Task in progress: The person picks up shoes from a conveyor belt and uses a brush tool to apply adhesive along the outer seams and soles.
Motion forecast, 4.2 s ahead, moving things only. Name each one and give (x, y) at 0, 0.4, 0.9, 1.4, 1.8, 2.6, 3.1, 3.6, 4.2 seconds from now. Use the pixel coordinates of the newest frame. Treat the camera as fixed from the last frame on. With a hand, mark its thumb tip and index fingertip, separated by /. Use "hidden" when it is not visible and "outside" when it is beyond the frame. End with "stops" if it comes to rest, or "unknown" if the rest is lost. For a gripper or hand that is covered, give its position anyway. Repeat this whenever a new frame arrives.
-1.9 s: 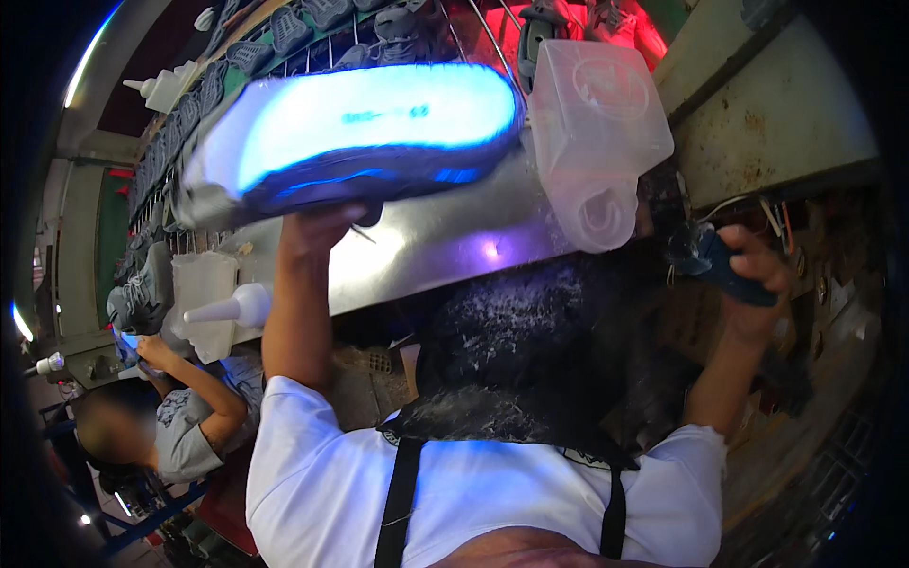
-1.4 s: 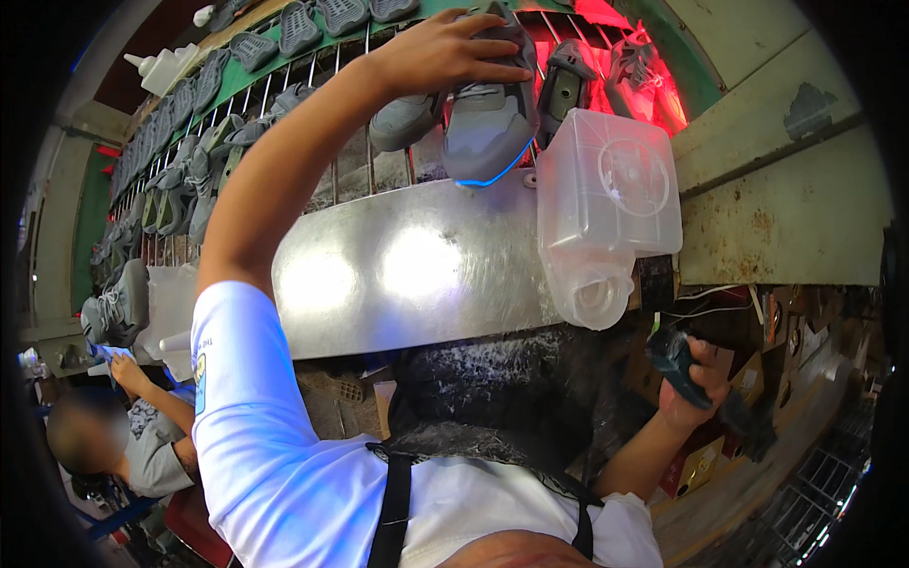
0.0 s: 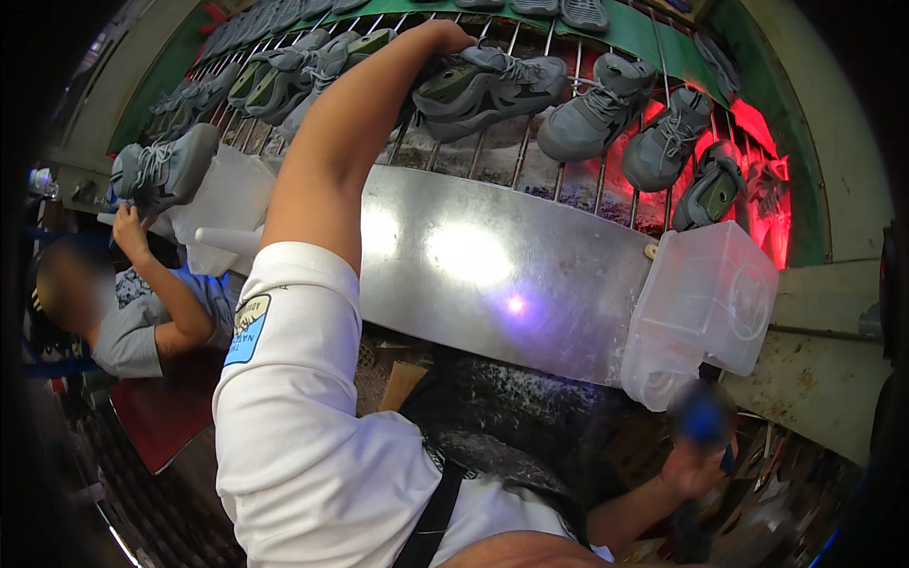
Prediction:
blue-green adhesive brush: (706, 426) (698, 422) (700, 429) (699, 420) (694, 415) (696, 411) (696, 423) (689, 387) (682, 392)
gray sneaker upper: (490, 92) (504, 97) (532, 106) (519, 105) (530, 98) (561, 86) (552, 89) hidden hidden
gray sneaker upper: hidden (415, 81) (415, 81) (415, 81) (415, 81) (415, 81) (449, 100) (550, 270) (512, 228)
left hand: (476, 44)/(452, 35) (498, 101)/(517, 40) (542, 100)/(526, 35) (532, 74)/(494, 24) (533, 93)/(520, 41) (569, 37)/(522, 20) (477, 84)/(467, 14) (489, 228)/(499, 150) (473, 264)/(476, 186)
right hand: (726, 453)/(722, 416) (718, 452)/(710, 416) (722, 455)/(712, 420) (719, 446)/(706, 410) (714, 443)/(702, 409) (717, 436)/(708, 406) (712, 448)/(712, 413) (687, 388)/(699, 374) (685, 388)/(688, 377)

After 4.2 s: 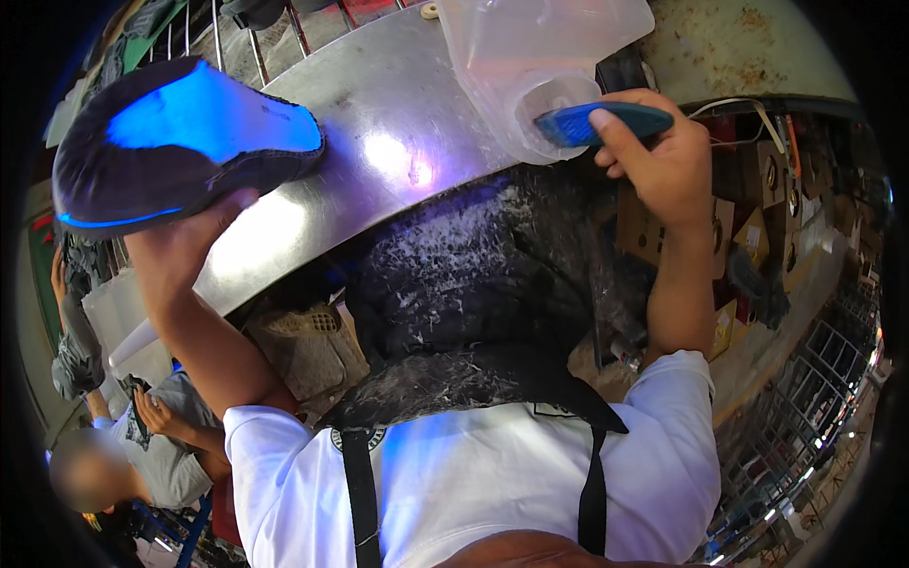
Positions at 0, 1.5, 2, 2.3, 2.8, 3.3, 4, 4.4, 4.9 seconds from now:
blue-green adhesive brush: (602, 124) (432, 219) (424, 191) (423, 160) (443, 133) (433, 223) (449, 272) (451, 269) (464, 330)
gray sneaker upper: (185, 149) (325, 251) (324, 252) (330, 253) (335, 247) (329, 250) stops
left hand: (241, 193)/(191, 141) (332, 300)/(301, 313) (308, 359)/(295, 265) (342, 288)/(309, 330) (348, 303)/(326, 341) (335, 307)/(316, 318) (334, 309)/(326, 305) (329, 297)/(325, 282) (327, 276)/(314, 251)
right hand: (598, 115)/(597, 103) (453, 231)/(427, 198) (425, 205)/(437, 193) (425, 170)/(411, 148) (426, 146)/(427, 116) (426, 241)/(417, 208) (444, 284)/(433, 258) (457, 283)/(438, 246) (465, 334)/(460, 299)

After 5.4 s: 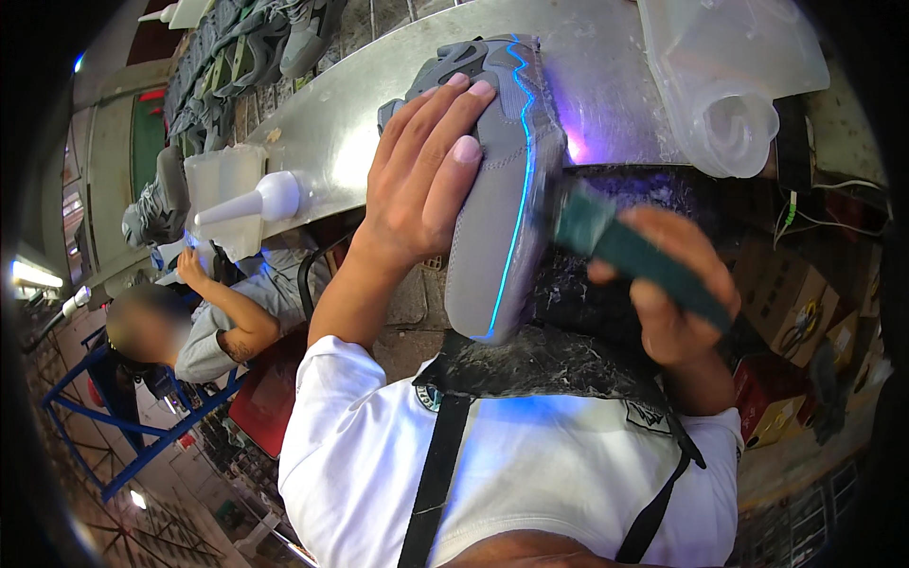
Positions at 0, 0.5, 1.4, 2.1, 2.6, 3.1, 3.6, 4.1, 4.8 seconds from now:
blue-green adhesive brush: (639, 256) (686, 229) (688, 390) (871, 239) (665, 136) outside (663, 70) (604, 80) (582, 115)
gray sneaker upper: (490, 177) (506, 184) (564, 161) (631, 55) outside (519, 5) (483, 31) (459, 56) (453, 63)
left hand: (490, 155)/(472, 134) (492, 154)/(488, 137) (523, 122)/(540, 43) (542, 87)/outside (479, 106)/outside (469, 108)/outside (465, 97)/outside (466, 73)/outside (464, 62)/outside
right hand: (636, 280)/(634, 229) (701, 253)/(682, 201) (669, 455)/(719, 355) unknown

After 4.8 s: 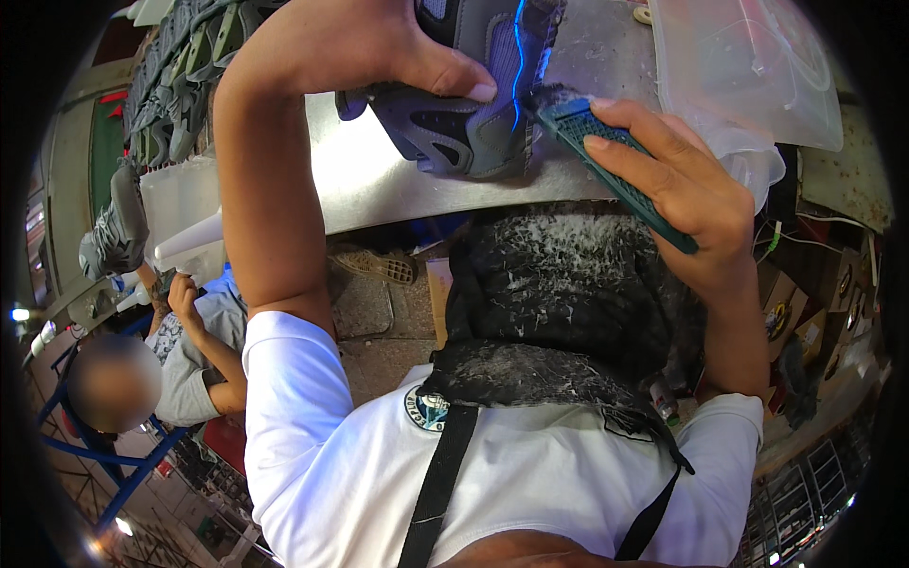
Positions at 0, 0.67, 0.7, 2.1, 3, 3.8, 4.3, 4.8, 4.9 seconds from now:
blue-green adhesive brush: (611, 160) (657, 106) (669, 107) (728, 163) (748, 290) (726, 330) (743, 334) (794, 297) (801, 287)
gray sneaker upper: (469, 82) (466, 65) (473, 63) (545, 193) (556, 204) (538, 203) (527, 198) (522, 166) (523, 165)
left hand: (490, 86)/outside (489, 117)/outside (486, 117)/outside (482, 215)/(490, 29) (511, 257)/(523, 33) (517, 203)/(511, 20) (503, 158)/(504, 37) (449, 90)/(477, 48) (437, 88)/(493, 49)
right hand: (629, 180)/(608, 136) (664, 126)/(631, 73) (678, 130)/(643, 74) (782, 198)/(741, 165) (745, 317)/(765, 258) (720, 359)/(734, 301) (744, 381)/(752, 295) (794, 336)/(787, 275) (798, 332)/(791, 272)

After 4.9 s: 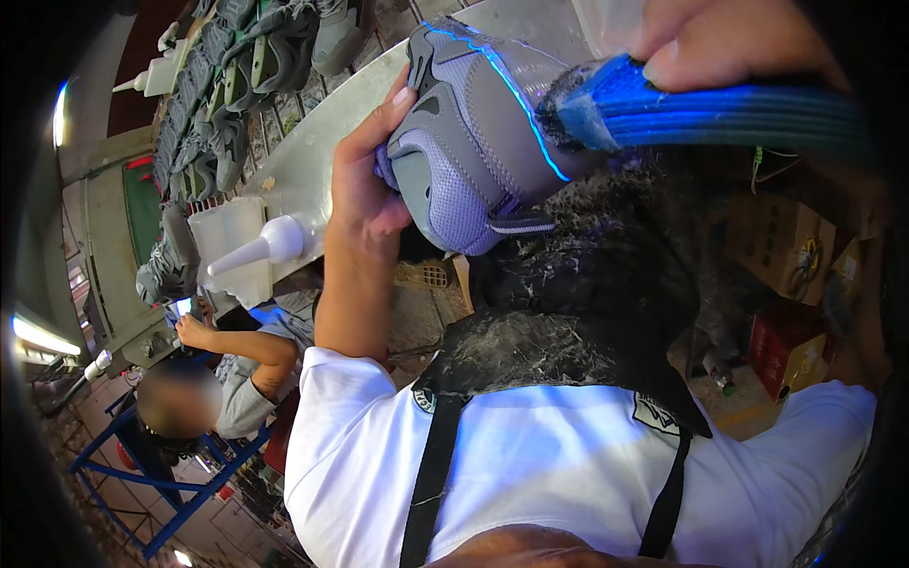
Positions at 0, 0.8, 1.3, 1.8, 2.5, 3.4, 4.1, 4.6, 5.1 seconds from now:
blue-green adhesive brush: (703, 116) (722, 28) (728, 52) (717, 76) (766, 125) (745, 149) (753, 123) stops
gray sneaker upper: (480, 135) (463, 141) (480, 175) (468, 176) (343, 60) outside outside stops
left hand: (393, 94)/(436, 57) (409, 175)/(497, 184) (467, 210)/(551, 227) (472, 194)/(548, 224) (304, 107)/(350, 68) outside (537, 167)/(518, 95) (541, 162)/(515, 92) (528, 123)/(496, 72)
right hand: (730, 162)/(683, 108) (676, 77)/(609, 41) (686, 89)/(628, 61) (750, 98)/(714, 69) (775, 138)/(764, 100) (751, 175)/(759, 132) (786, 138)/(760, 100) (785, 136)/(767, 102) (778, 138)/(766, 104)

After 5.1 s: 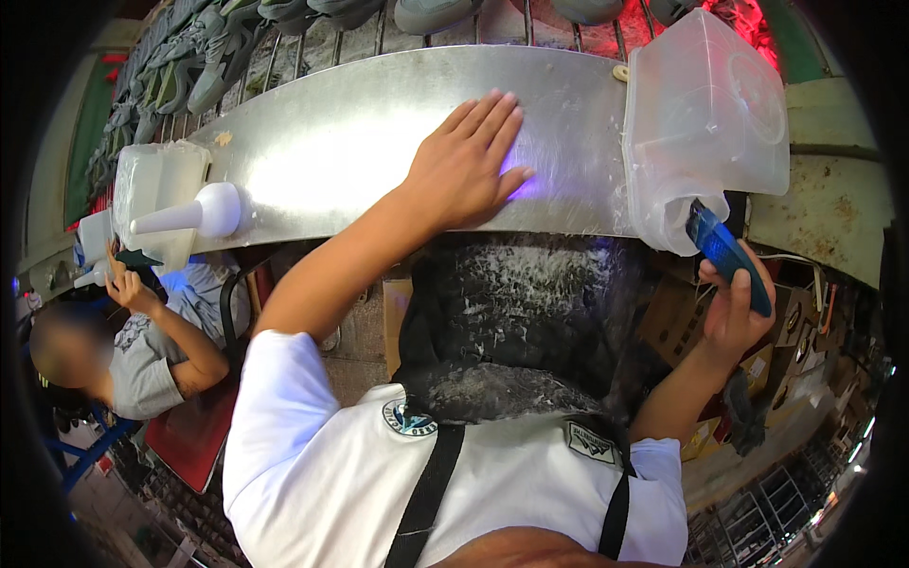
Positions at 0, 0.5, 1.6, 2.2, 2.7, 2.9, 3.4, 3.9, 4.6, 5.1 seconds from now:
blue-green adhesive brush: (727, 257) (726, 258) (735, 288) (722, 262) (723, 235) (719, 232) (706, 235) (703, 236) (553, 196) (580, 199)
gray sneaker upper: hidden outside outside outside (291, 39) (350, 75) (355, 143) (325, 128) (443, 236) (444, 229)
left hand: (523, 184)/(512, 121) (539, 243)/(536, 185) outside outside (329, 93)/(258, 26) (366, 169)/(308, 90) (474, 225)/(282, 59) (395, 170)/(370, 87) (447, 267)/(424, 281) (447, 266)/(420, 272)
right hand: (744, 275)/(742, 242) (741, 266)/(742, 238) (748, 297)/(753, 277) (736, 270)/(740, 249) (735, 235)/(733, 216) (720, 228)/(721, 214) (712, 231)/(710, 220) (712, 238)/(705, 223) (586, 224)/(553, 199) (575, 230)/(574, 199)

